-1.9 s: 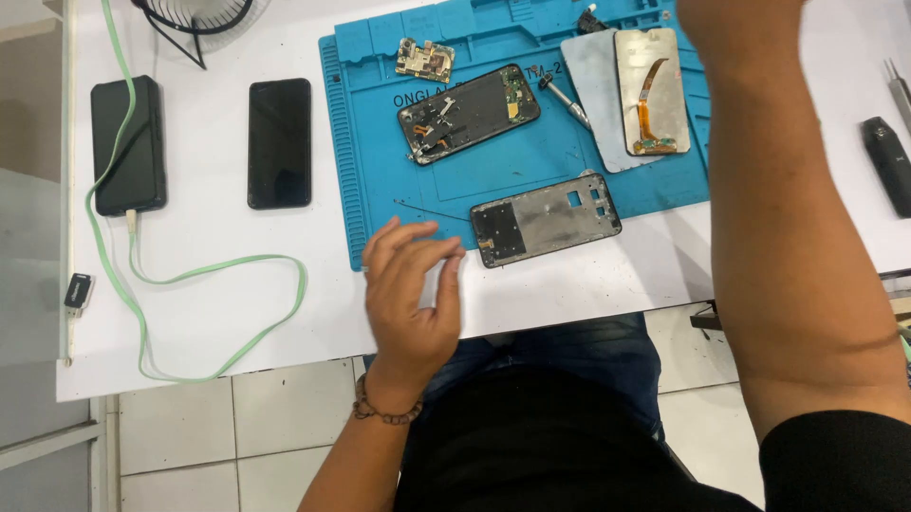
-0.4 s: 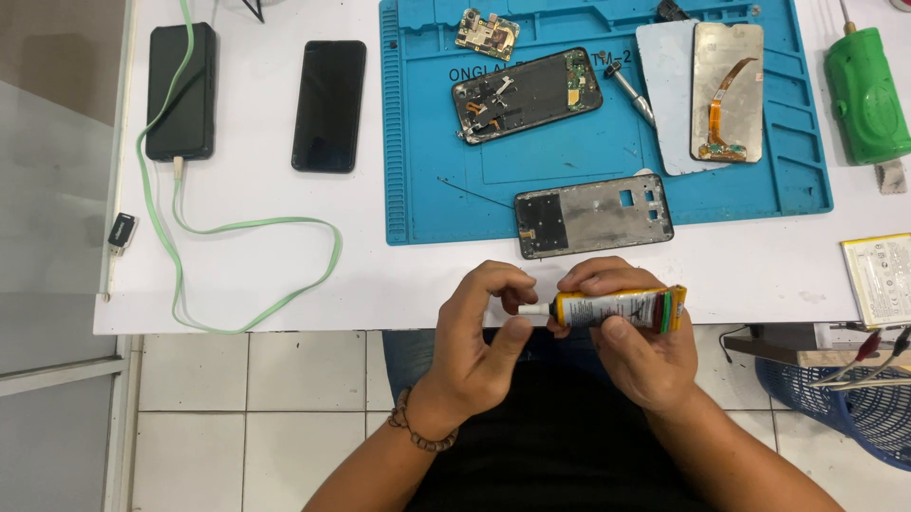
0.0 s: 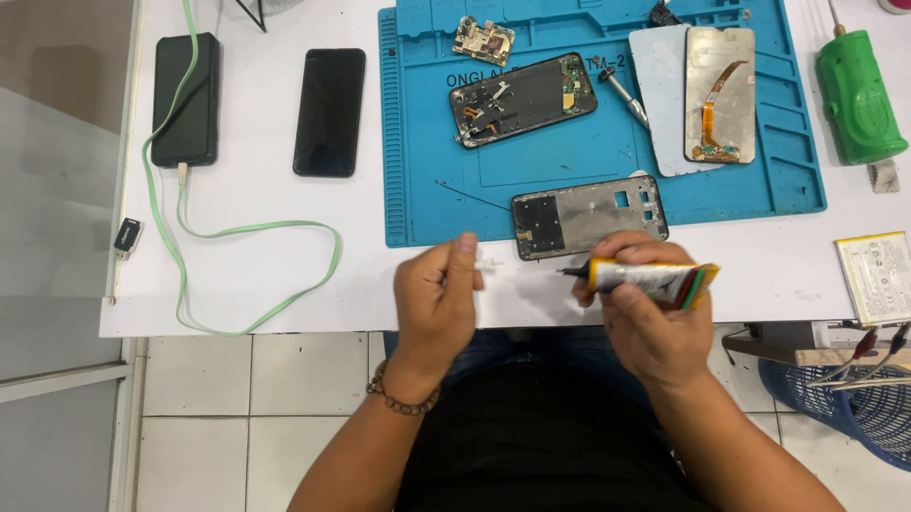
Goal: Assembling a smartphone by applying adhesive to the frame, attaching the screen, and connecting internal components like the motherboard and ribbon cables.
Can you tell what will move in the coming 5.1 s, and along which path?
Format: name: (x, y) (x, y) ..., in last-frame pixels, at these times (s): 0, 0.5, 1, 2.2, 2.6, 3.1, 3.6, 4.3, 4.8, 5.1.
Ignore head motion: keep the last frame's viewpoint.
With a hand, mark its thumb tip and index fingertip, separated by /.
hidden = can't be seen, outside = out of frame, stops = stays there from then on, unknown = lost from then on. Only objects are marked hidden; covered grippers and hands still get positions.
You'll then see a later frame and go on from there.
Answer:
yellow adhesive tube: (646, 280) (721, 227) (717, 227) (731, 323) (721, 323) (715, 323) (713, 321) (724, 320) (730, 320) (738, 319)
small white tube cap: (485, 265) (426, 198) (428, 209) stops
gray metal phone midframe: (589, 218) (589, 218) (600, 216) (568, 381) stops
left hand: (467, 238)/(482, 289) (427, 201)/(425, 199) (549, 266)/(536, 189) (506, 328)/(587, 280) (512, 332)/(591, 284) stops
right hand: (618, 292)/(627, 260) (699, 227)/(713, 199) (701, 229)/(703, 200) (664, 342)/(696, 284) (654, 346)/(682, 289) (649, 337)/(676, 285) (652, 329)/(672, 286) (662, 327)/(680, 285) (663, 318)/(686, 284) (673, 319)/(693, 278)

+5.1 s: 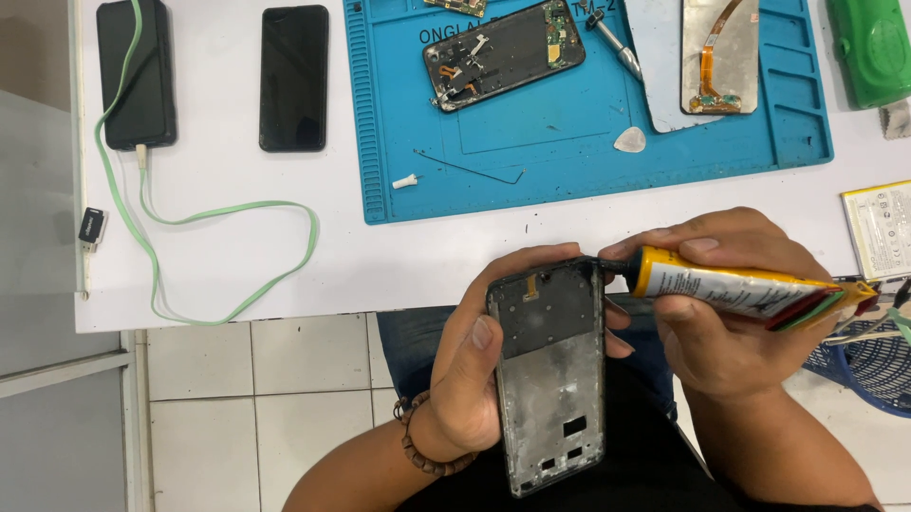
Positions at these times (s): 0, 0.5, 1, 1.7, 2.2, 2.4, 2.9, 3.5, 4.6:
yellow adhesive tube: (740, 290) (732, 287) (734, 289) (716, 307) (617, 226) (602, 200) (593, 195) (598, 193) (597, 202)
gray metal phone midframe: (549, 377) (547, 373) (547, 371) (546, 363) (534, 271) (532, 242) (527, 233) stops
left hand: (494, 318)/(573, 254) (489, 312)/(568, 251) (490, 314)/(569, 252) (491, 312)/(561, 248) (522, 230)/(527, 167) (526, 208)/(527, 149) (516, 202)/(515, 152) stops
right hand: (668, 293)/(690, 247) (660, 284)/(682, 247) (660, 286)/(687, 250) (647, 293)/(678, 267) (575, 218)/(601, 196) (571, 194)/(588, 169) (572, 191)/(583, 162) (574, 186)/(588, 157) (576, 194)/(587, 169)

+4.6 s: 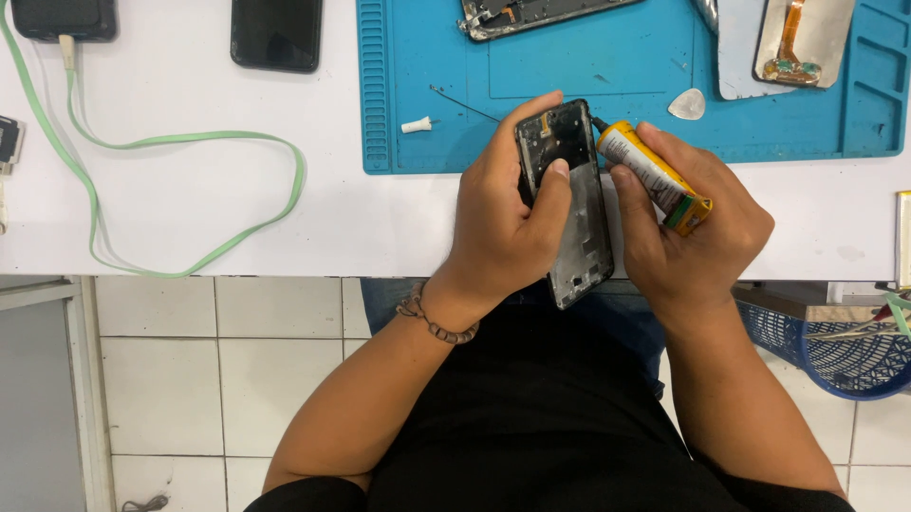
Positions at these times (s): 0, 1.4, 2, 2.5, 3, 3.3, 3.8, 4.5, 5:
yellow adhesive tube: (652, 175) (677, 209) (662, 193) (659, 197) (661, 199) (662, 200) (667, 206) (663, 207) (668, 218)
right hand: (626, 162)/(648, 133) (645, 191)/(672, 163) (625, 181)/(654, 152) (625, 184)/(653, 155) (628, 186)/(654, 158) (628, 187)/(656, 159) (632, 191)/(659, 164) (629, 192)/(655, 166) (641, 201)/(661, 178)

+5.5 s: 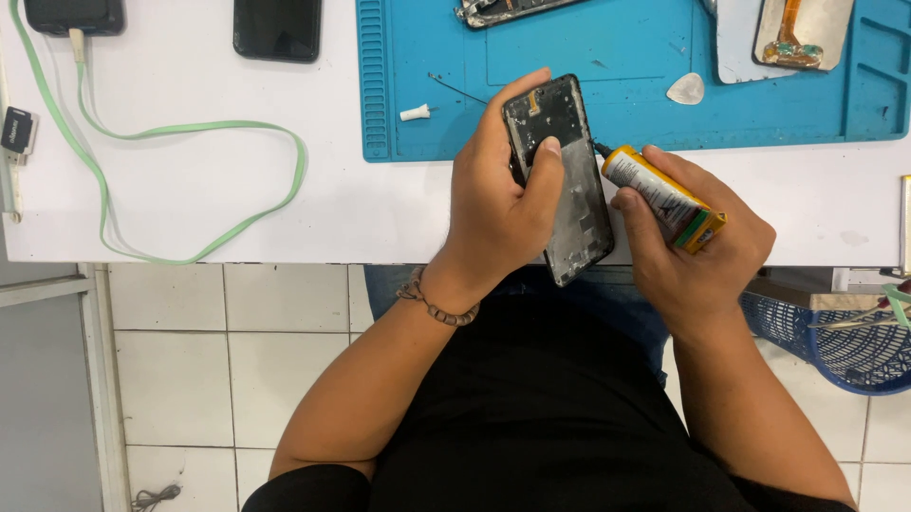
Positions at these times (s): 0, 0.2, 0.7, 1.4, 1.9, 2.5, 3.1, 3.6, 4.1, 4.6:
yellow adhesive tube: (660, 196) (662, 200) (661, 210) (665, 225) (669, 240) (673, 256) (677, 265) (741, 106) (713, 65) (700, 72)
gray metal phone midframe: (559, 181) (560, 179) (561, 180) (562, 179) (563, 179) (564, 178) (566, 167) outside outside outside
left hand: (549, 143)/(551, 81) (548, 142)/(552, 82) (548, 141)/(552, 82) (551, 139)/(551, 80) (551, 141)/(552, 81) (553, 139)/(555, 79) (556, 128)/(552, 69) outside outside outside
right hand: (629, 185)/(654, 155) (632, 184)/(653, 160) (634, 196)/(652, 169) (636, 211)/(656, 186) (641, 224)/(659, 200) (644, 241)/(664, 217) (648, 255)/(668, 226) (697, 105)/(726, 63) (667, 72)/(690, 29) (655, 73)/(680, 33)

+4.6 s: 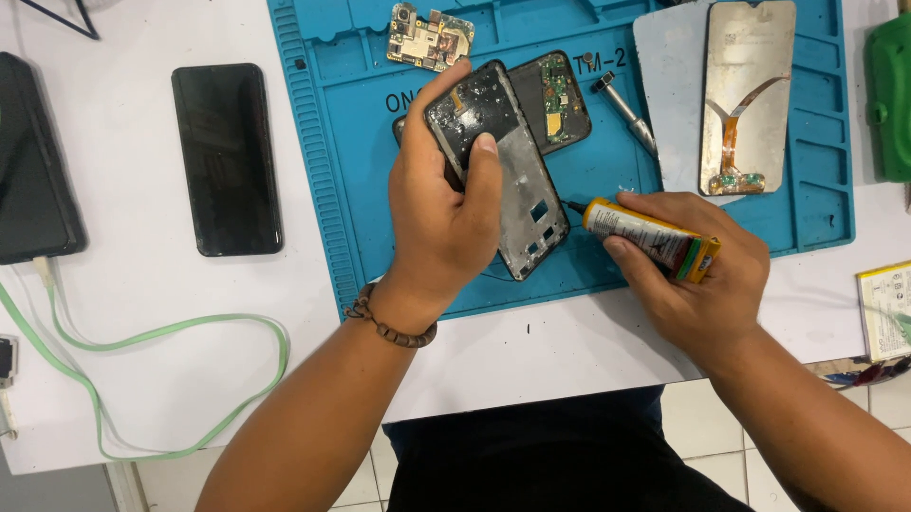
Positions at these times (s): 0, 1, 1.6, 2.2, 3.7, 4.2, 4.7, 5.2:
yellow adhesive tube: (649, 239) (644, 242) (643, 248) (643, 263) (735, 248) (735, 250) (747, 257) (744, 252)
gray metal phone midframe: (498, 169) (497, 169) (498, 170) (499, 170) (622, 279) (632, 277) (637, 263) (637, 262)
small phone motherboard: (430, 37) (430, 37) (430, 37) (430, 37) (430, 37) (430, 37) (455, 45) (494, 108)
left hand: (483, 139)/(469, 73) (482, 139)/(468, 75) (484, 140)/(468, 75) (483, 142)/(467, 77) (622, 250)/(605, 169) (603, 232)/(556, 146) (471, 64)/outside (503, 141)/outside
right hand: (607, 237)/(625, 200) (604, 236)/(620, 208) (603, 245)/(618, 214) (606, 258)/(625, 228) (723, 271)/(725, 197) (687, 280)/(723, 202) (693, 272)/(738, 205) (691, 270)/(737, 203)

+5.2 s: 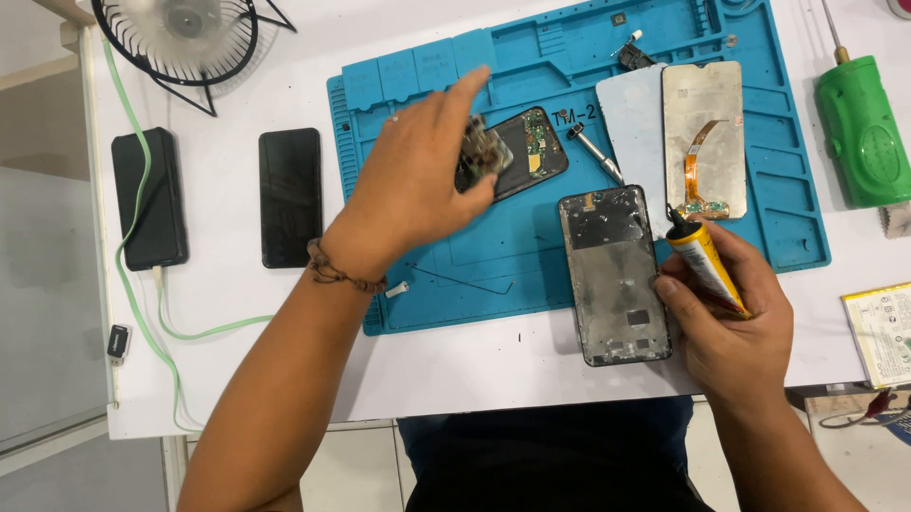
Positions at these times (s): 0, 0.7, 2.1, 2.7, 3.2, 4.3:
yellow adhesive tube: (707, 266) (710, 267) (706, 270) (706, 269) (707, 270) (646, 197)
gray metal phone midframe: (615, 276) (616, 278) (615, 279) (614, 279) (614, 280) (555, 219)
black phone back housing with flex cables: (505, 158) (445, 76) (431, 68) stops
small phone motherboard: (484, 149) (439, 73) (427, 65) stops
left hand: (493, 175)/(483, 73) (449, 123)/(445, 9) (407, 271)/(417, 278) (420, 274)/(432, 286) (382, 92)/(391, 79) (539, 288)/(532, 269)
right hand: (662, 283)/(699, 223) (665, 283)/(701, 224) (661, 282)/(695, 226) (661, 282)/(695, 227) (660, 281)/(696, 228) (605, 215)/(628, 155)

